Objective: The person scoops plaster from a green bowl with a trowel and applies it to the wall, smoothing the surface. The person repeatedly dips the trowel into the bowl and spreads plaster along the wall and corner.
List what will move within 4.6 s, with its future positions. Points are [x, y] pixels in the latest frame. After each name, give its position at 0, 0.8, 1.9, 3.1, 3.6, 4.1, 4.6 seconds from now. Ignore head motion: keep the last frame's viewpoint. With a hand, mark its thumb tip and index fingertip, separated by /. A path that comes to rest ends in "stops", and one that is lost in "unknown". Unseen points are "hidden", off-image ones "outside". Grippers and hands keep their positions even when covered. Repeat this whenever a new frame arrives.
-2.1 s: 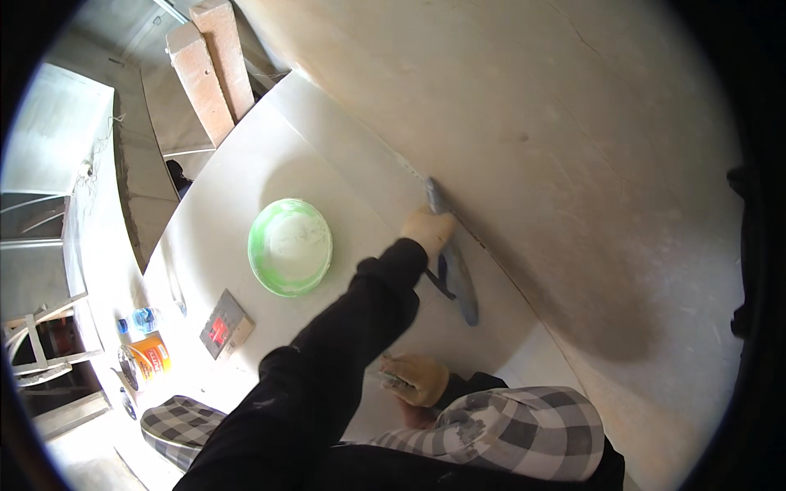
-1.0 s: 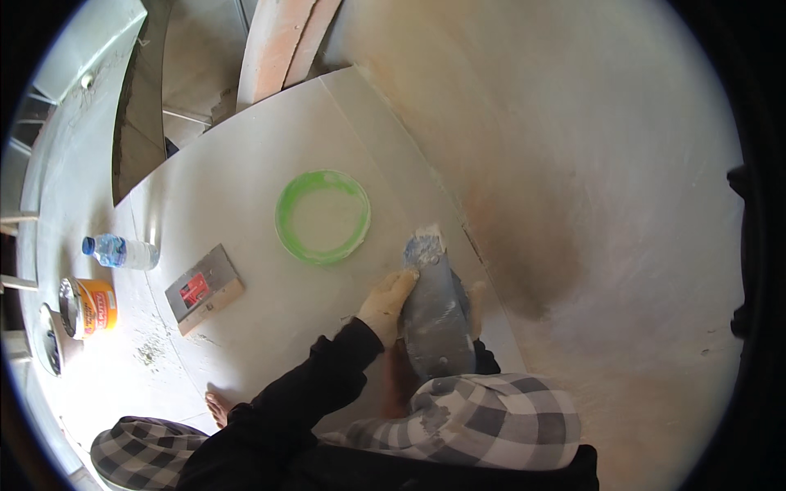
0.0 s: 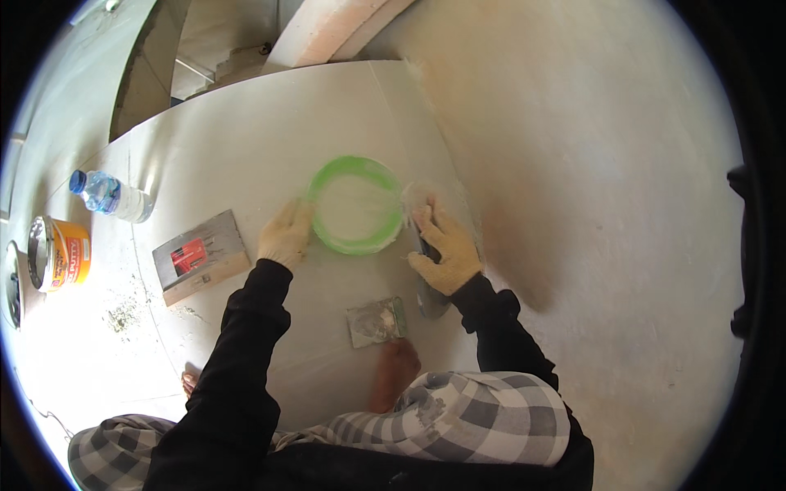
rounded steel trowel with blue handle: [426, 252] [457, 266] [496, 302] [466, 281] [459, 305] [466, 219] [451, 263]
green plastic bowl of plaster: [355, 205] [355, 205] [355, 205] [355, 205] [342, 192] [360, 193] [360, 188]
left hand: [305, 208]/[306, 214] [268, 204]/[273, 203] [309, 247]/[291, 224] [287, 184]/[297, 188] [292, 179]/[299, 181] [319, 174]/[318, 180] [314, 178]/[310, 183]
right hand: [418, 259]/[420, 214] [446, 261]/[451, 219] [488, 295]/[504, 264] [455, 272]/[445, 235] [426, 286]/[406, 249] [425, 213]/[412, 194] [439, 232]/[400, 243]

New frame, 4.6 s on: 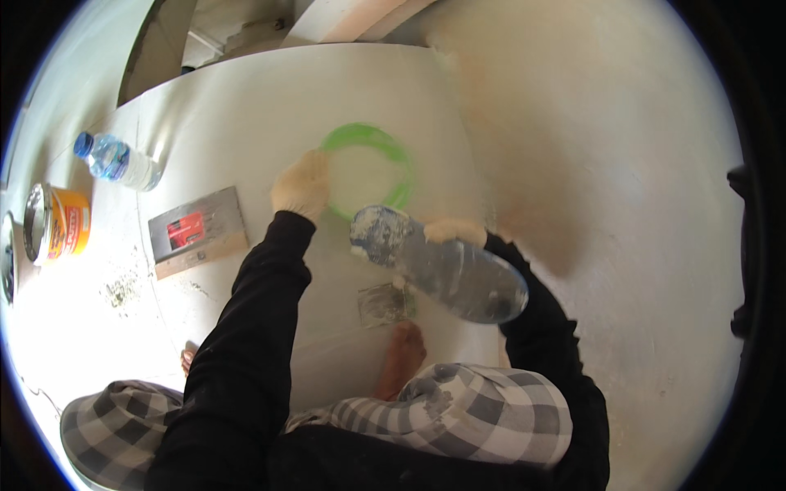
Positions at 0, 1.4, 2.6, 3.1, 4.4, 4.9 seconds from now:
rounded steel trowel with blue handle: [440, 264] [455, 261] [481, 242] [464, 222] [478, 293] [444, 273]
green plastic bowl of plaster: [364, 174] [330, 170] [359, 164] [376, 174] [358, 181] [352, 181]
left hand: [318, 160]/[314, 164] [302, 239]/[294, 211] [311, 152]/[318, 145] [328, 162]/[331, 148] [300, 180]/[306, 178] [311, 151]/[314, 164]
right hand: [431, 234]/[393, 237] [452, 243]/[469, 219] [452, 226]/[435, 197] [422, 193]/[415, 185] [497, 265]/[456, 253] [424, 265]/[423, 227]

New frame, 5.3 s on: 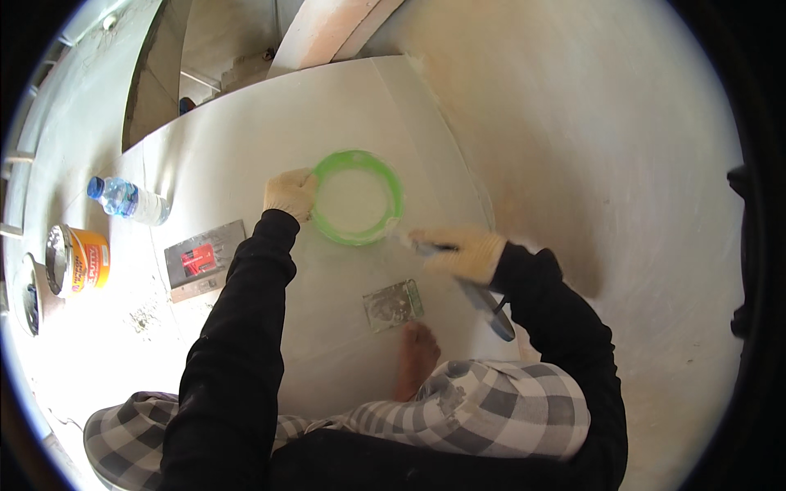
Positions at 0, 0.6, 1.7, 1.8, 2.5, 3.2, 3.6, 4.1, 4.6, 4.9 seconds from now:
rounded steel trowel with blue handle: [462, 280] [449, 239] [472, 282] [477, 308] [479, 318] [477, 333] [474, 308] [463, 331] [429, 107] [414, 91]
green plastic bowl of plaster: [355, 198] [367, 196] [355, 200] [355, 200] [355, 200] [355, 200] [363, 215] stops
left hand: [315, 176]/[312, 190] [334, 167]/[327, 178] [297, 254]/[288, 227] [297, 254]/[288, 228] [295, 249]/[287, 224] [297, 168]/[303, 175] [315, 187]/[312, 205] [323, 190]/[318, 206] [289, 190]/[262, 169] [289, 197]/[262, 173]
right hand: [428, 265]/[411, 238] [404, 223]/[404, 225] [466, 275]/[481, 252] [474, 287]/[486, 265] [476, 300]/[494, 274] [398, 337]/[409, 312] [470, 304]/[448, 276] [446, 326]/[433, 292] [408, 81]/[418, 66] [398, 66]/[404, 58]

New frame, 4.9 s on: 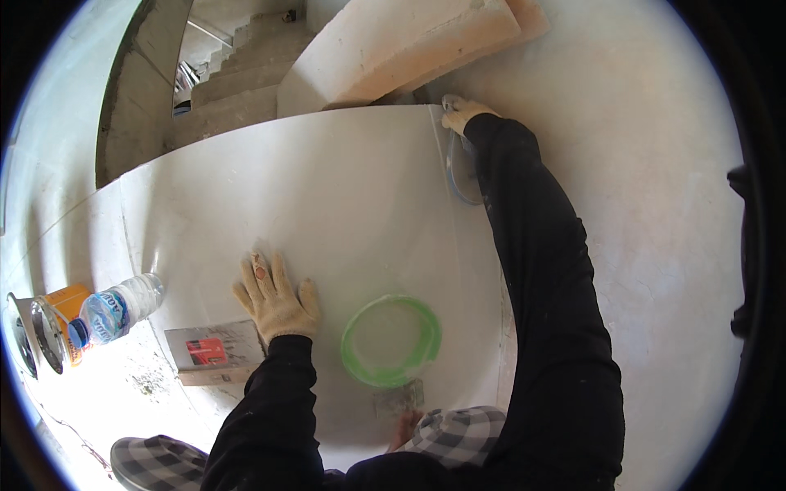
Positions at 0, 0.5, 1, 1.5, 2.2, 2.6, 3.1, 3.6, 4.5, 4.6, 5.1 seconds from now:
rounded steel trowel with blue handle: [457, 153] [478, 305] [512, 451] [620, 156] [544, 120] [574, 238] [528, 464] [559, 325] [440, 458] [431, 455] [419, 452]
green plastic bowl of plaster: [391, 340] [391, 340] [391, 340] [391, 340] [391, 340] [391, 340] [391, 340] [391, 340] [392, 371] [391, 372] [386, 357]
left hand: [302, 283]/[272, 252] [299, 277]/[269, 247] [304, 284]/[280, 254] [326, 307]/[298, 269] [334, 328]/[309, 291] [330, 327]/[308, 291] [322, 308]/[299, 273] [320, 330]/[309, 298] [330, 322]/[351, 314] [333, 325]/[353, 316] [341, 323]/[354, 311]
right hand: [448, 120]/[454, 104] [472, 282]/[485, 251] [506, 456]/[515, 439] [567, 157]/[565, 140] [532, 137]/[532, 122] [536, 237]/[540, 214] [506, 469]/[503, 451] [522, 314]/[532, 303] [424, 455]/[430, 429] [418, 454]/[425, 427] [408, 453]/[422, 420]

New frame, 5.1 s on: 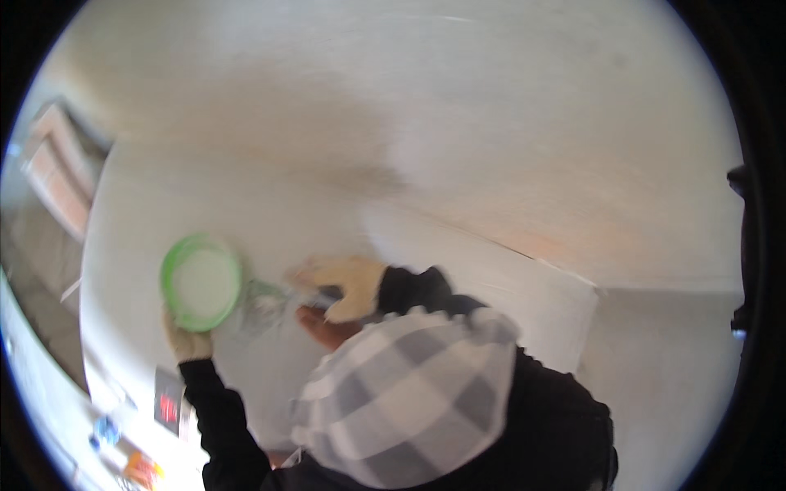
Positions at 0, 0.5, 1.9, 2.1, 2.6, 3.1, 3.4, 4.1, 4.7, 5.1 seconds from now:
rounded steel trowel with blue handle: [350, 303] [336, 315] [374, 254] [339, 237] [334, 221] [376, 252] [305, 223] [415, 263] [387, 278] [370, 281]
green plastic bowl of plaster: [201, 282] [196, 278] [193, 285] [193, 285] [193, 285] [193, 285] [193, 285] [193, 285] [227, 279] [229, 279]
left hand: [165, 305]/[177, 285] [170, 299]/[181, 279] [169, 325]/[172, 313] [177, 328]/[176, 317] [178, 325]/[177, 316] [179, 322]/[177, 315] [179, 322]/[174, 317] [169, 316]/[171, 309] [177, 287]/[194, 273] [187, 272]/[207, 254]
right hand: [333, 317]/[297, 277] [322, 336]/[281, 323] [351, 239]/[342, 216] [329, 241]/[312, 206] [318, 218]/[313, 184] [353, 243]/[344, 197] [284, 218]/[277, 180] [395, 244]/[398, 216] [398, 274]/[357, 243] [366, 293]/[332, 250]

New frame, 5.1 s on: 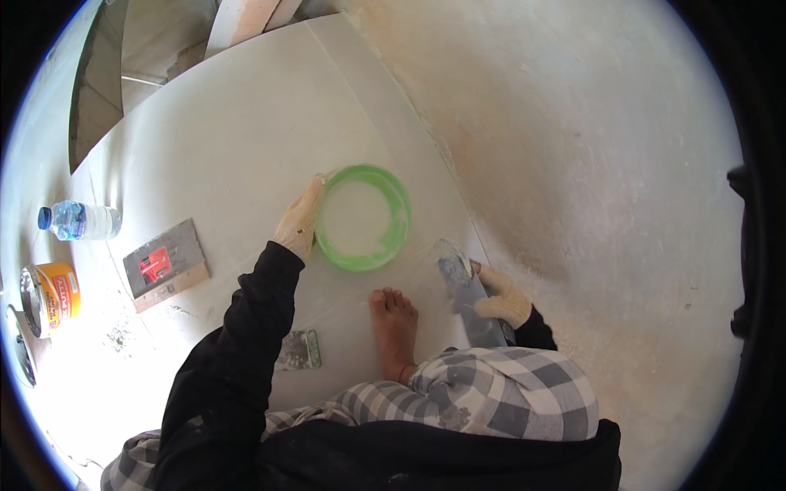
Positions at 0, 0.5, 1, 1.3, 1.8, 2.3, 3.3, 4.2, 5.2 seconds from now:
rounded steel trowel with blue handle: [474, 307] [451, 178] [452, 256] [467, 290] [463, 270] [472, 299] [463, 271] [458, 258] [475, 317]
left hand: [318, 176]/[336, 178] [335, 177]/[344, 178] [355, 182]/[361, 176] [322, 189]/[333, 188] [324, 156]/[349, 171] [337, 161]/[337, 181] [352, 159]/[348, 174] [292, 172]/[306, 179] [295, 171]/[313, 175]
right hand: [472, 314]/[455, 265] [427, 211]/[396, 200] [432, 257]/[410, 234] [467, 260]/[422, 263] [467, 285]/[447, 228] [461, 309]/[438, 277] [444, 247]/[428, 262] [446, 260]/[459, 228] [470, 296]/[480, 268]

